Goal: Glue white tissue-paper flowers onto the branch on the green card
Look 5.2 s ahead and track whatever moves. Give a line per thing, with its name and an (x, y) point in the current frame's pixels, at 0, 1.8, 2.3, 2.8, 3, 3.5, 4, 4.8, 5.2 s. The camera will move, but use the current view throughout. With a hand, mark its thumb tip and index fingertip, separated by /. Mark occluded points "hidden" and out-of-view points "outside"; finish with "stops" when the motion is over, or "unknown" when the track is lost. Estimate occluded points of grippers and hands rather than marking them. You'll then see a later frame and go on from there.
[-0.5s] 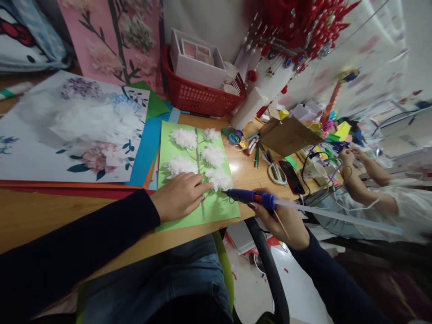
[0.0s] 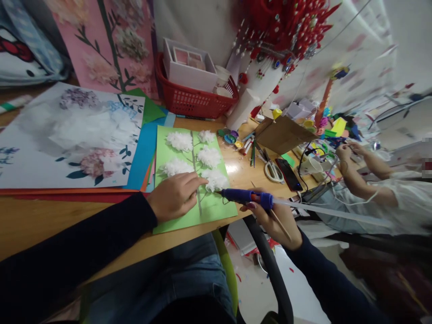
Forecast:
blue hot glue gun: (252, 197) (272, 172) (268, 173) stops
thin wooden stick: (280, 224) (305, 205) (254, 195) (275, 202) (267, 204) (251, 197) (246, 190) (265, 182) (268, 196)
small white tissue-paper piece: hidden (174, 181) (216, 190) (223, 188) (222, 188) (215, 186) stops
left hand: (195, 190)/(207, 184) (173, 183)/(170, 187) (217, 194)/(214, 199) (222, 185)/(221, 188) (221, 184)/(221, 187) (212, 188)/(213, 171) (201, 196)/(200, 174) (199, 197)/(201, 176) (103, 139)/(120, 137)
right hand: (248, 201)/(245, 198) (289, 183)/(261, 195) (242, 181)/(238, 199) (265, 182)/(247, 195) (258, 186)/(242, 199) (239, 181)/(232, 193) (236, 175)/(229, 189) (266, 164)/(249, 182) (268, 176)/(253, 187)

